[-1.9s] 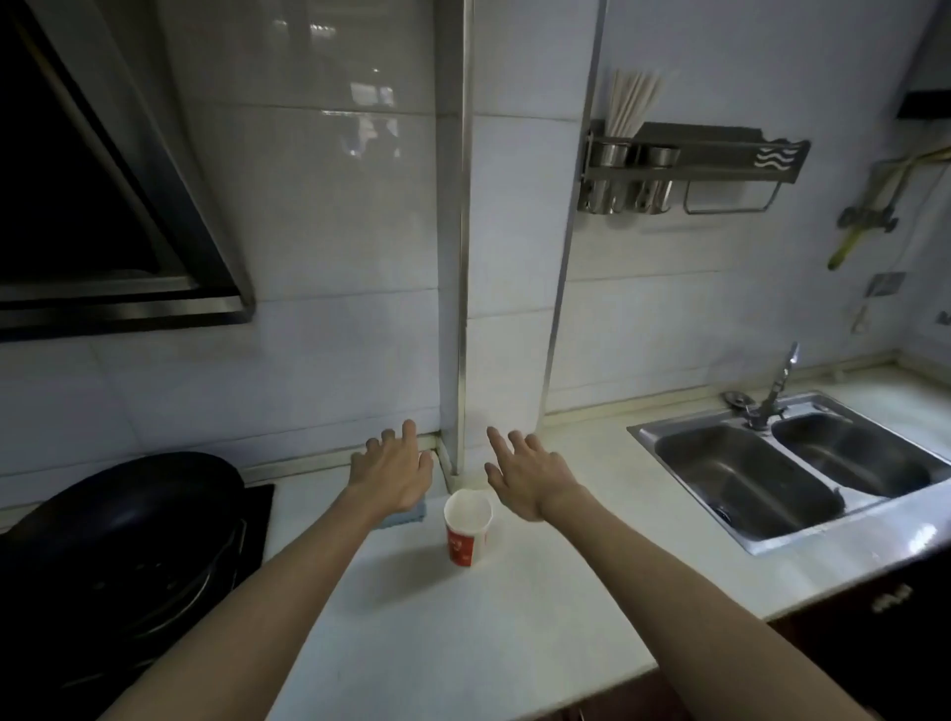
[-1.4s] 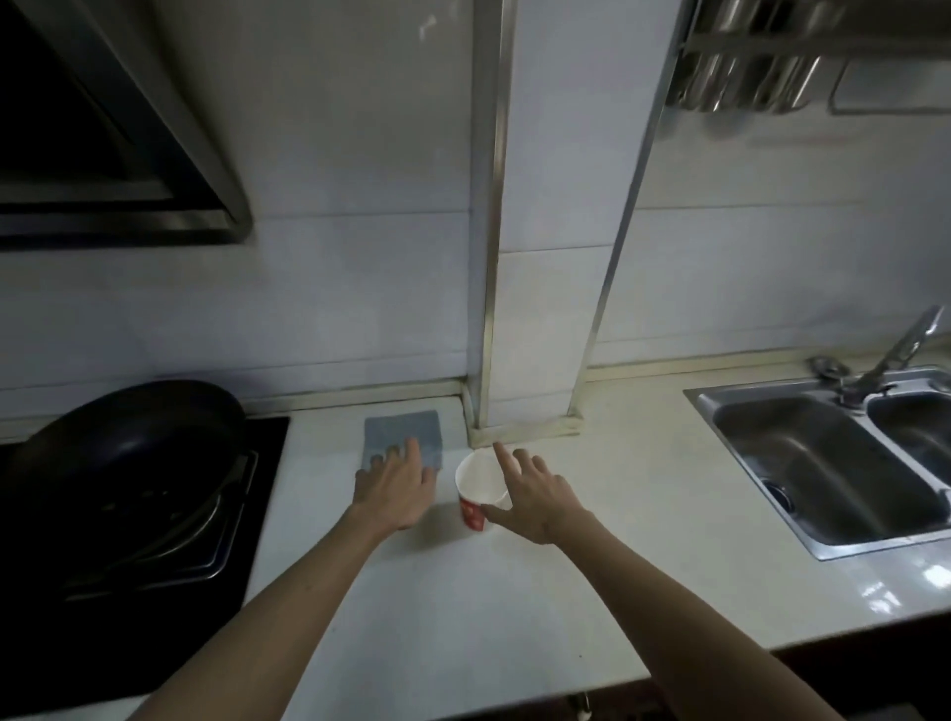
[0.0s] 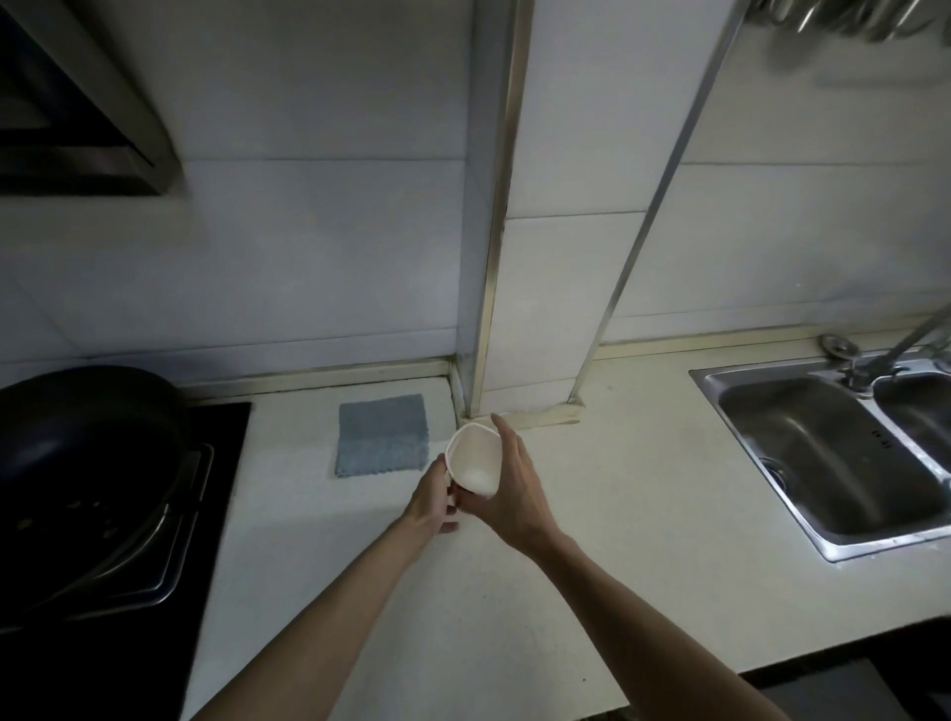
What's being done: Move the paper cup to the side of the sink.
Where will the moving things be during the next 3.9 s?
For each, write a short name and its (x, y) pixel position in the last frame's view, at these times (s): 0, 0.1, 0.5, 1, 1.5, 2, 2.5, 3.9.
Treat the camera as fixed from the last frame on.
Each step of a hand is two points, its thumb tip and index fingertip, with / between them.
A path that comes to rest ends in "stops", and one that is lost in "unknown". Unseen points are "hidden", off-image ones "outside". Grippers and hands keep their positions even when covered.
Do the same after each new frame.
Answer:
red and white paper cup: (474, 465) (484, 458) (594, 457) (843, 488) outside outside outside outside
left hand: (447, 454)/(462, 468) (455, 445)/(470, 463) (560, 441)/(579, 461) (800, 462)/(804, 486) outside outside outside outside
right hand: (441, 493)/(492, 414) (451, 484)/(505, 405) (557, 472)/(637, 412) (792, 488)/(934, 449) outside outside outside outside

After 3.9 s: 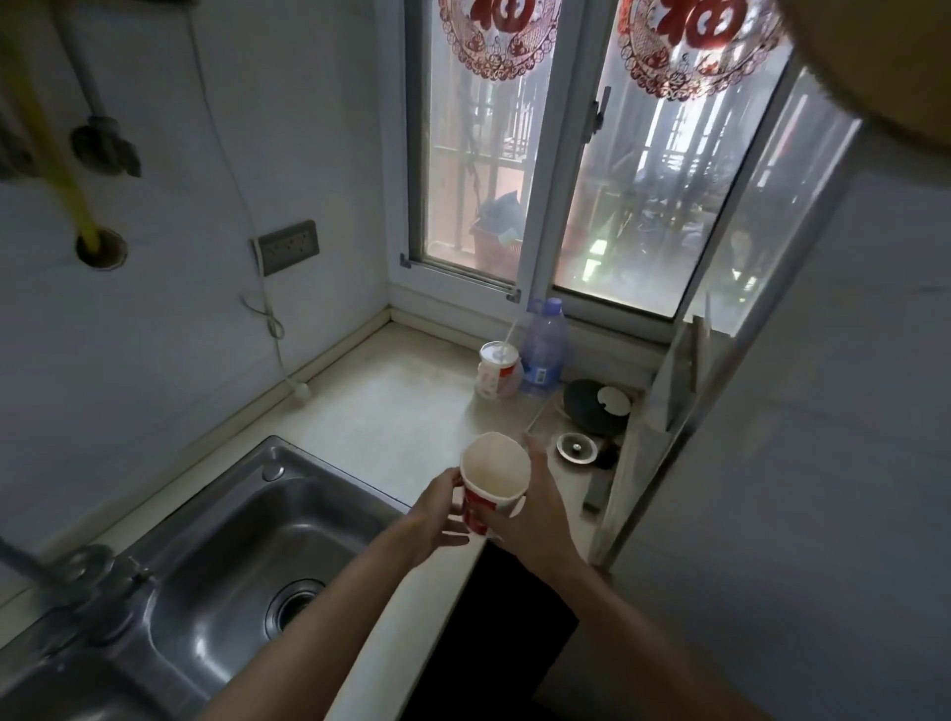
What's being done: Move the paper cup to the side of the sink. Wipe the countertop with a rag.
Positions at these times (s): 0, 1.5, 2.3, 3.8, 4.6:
red and white paper cup: (492, 477) (470, 436) (474, 432) hidden hidden
left hand: (462, 473)/(481, 490) (443, 443)/(456, 455) (421, 375)/(411, 373) unknown
right hand: (465, 503)/(518, 433) (452, 455)/(487, 419) (473, 369)/(483, 349) unknown

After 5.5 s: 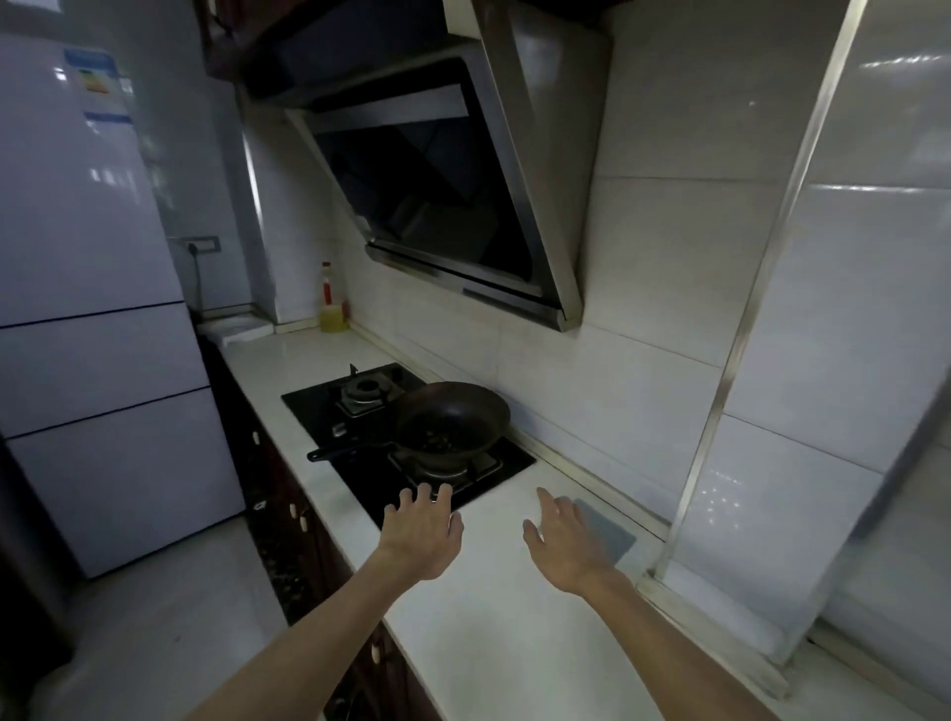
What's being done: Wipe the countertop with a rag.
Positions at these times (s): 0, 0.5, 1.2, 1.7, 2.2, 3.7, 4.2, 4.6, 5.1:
blue-gray square rag: (602, 534) (602, 534) (602, 534) (602, 534) (585, 535) (573, 667) (580, 596) (522, 594) (608, 671)
left hand: (455, 512)/(441, 489) (492, 488)/(486, 472) (527, 519)/(529, 506) (497, 532)/(506, 514) (489, 545)/(502, 523) stops
right hand: (526, 519)/(540, 486) (556, 500)/(577, 481) (583, 543)/(606, 535) (571, 547)/(599, 531) (569, 514)/(596, 504) (541, 633)/(574, 622) (548, 570)/(577, 555) (489, 573)/(516, 556) (574, 630)/(614, 623)

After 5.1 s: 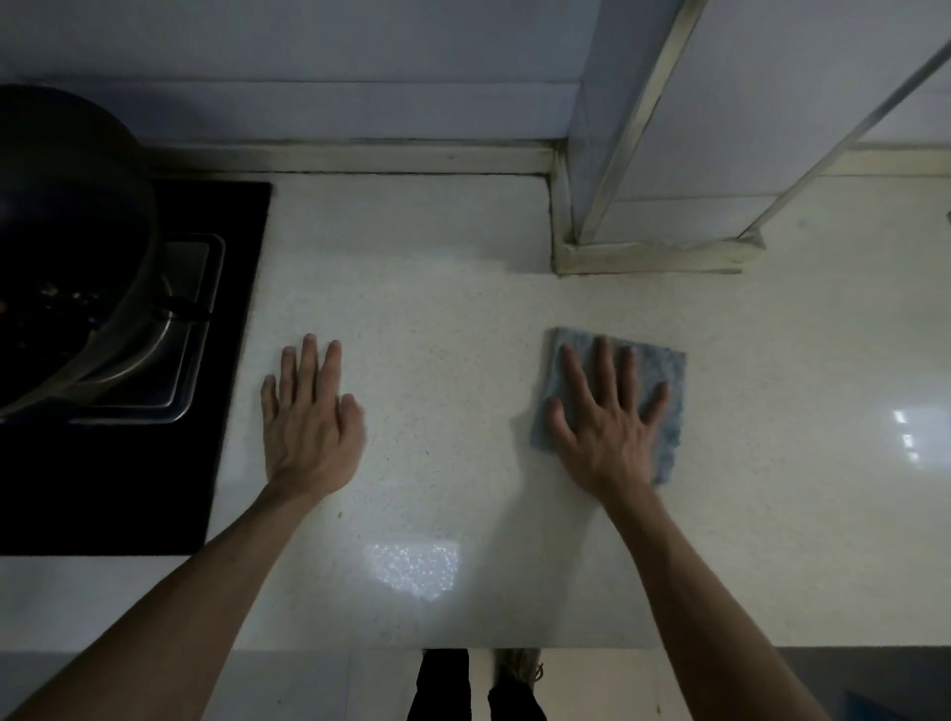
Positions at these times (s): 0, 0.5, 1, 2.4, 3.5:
blue-gray square rag: (609, 406) (433, 378) (573, 450) (460, 345) (435, 251)
right hand: (550, 404)/(577, 346) (369, 401)/(382, 340) (522, 474)/(526, 410) (403, 359)/(420, 302) (405, 306)/(424, 247)

